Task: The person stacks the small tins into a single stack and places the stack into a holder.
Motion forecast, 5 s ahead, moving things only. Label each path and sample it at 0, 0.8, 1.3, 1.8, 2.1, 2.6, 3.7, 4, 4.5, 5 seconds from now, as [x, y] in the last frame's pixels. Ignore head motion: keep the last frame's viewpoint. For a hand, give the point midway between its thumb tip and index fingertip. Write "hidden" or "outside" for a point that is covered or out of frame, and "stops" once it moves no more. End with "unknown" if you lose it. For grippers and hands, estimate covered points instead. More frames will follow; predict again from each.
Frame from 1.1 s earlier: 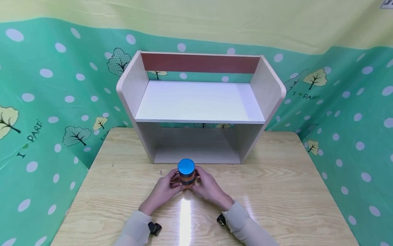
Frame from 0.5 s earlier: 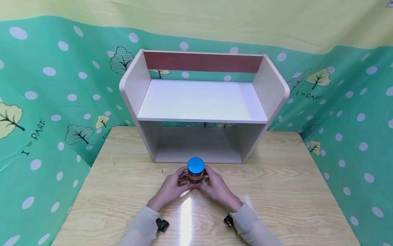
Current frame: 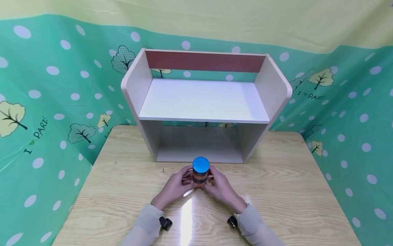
stack of orange tins with blue lids: [201, 171] [201, 168] [198, 166] [194, 162] [192, 160] [189, 155] [187, 144] [186, 140] [186, 133] [183, 126]
left hand: [195, 176] [195, 175] [193, 172] [189, 170] [187, 168] [184, 163] [181, 154] [180, 150] [178, 145] [176, 138]
right hand: [199, 177] [200, 174] [198, 172] [195, 169] [193, 166] [191, 162] [189, 153] [189, 149] [188, 143] [186, 138]

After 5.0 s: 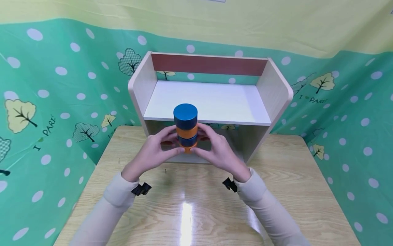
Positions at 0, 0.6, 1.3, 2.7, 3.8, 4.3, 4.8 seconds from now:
stack of orange tins with blue lids: [187, 126] [186, 116] [183, 100] [184, 89] [182, 82] [182, 79] [181, 76]
left hand: [180, 138] [179, 129] [176, 114] [176, 101] stops
right hand: [190, 138] [189, 128] [186, 113] [189, 102] [190, 101] [188, 104] [184, 112]

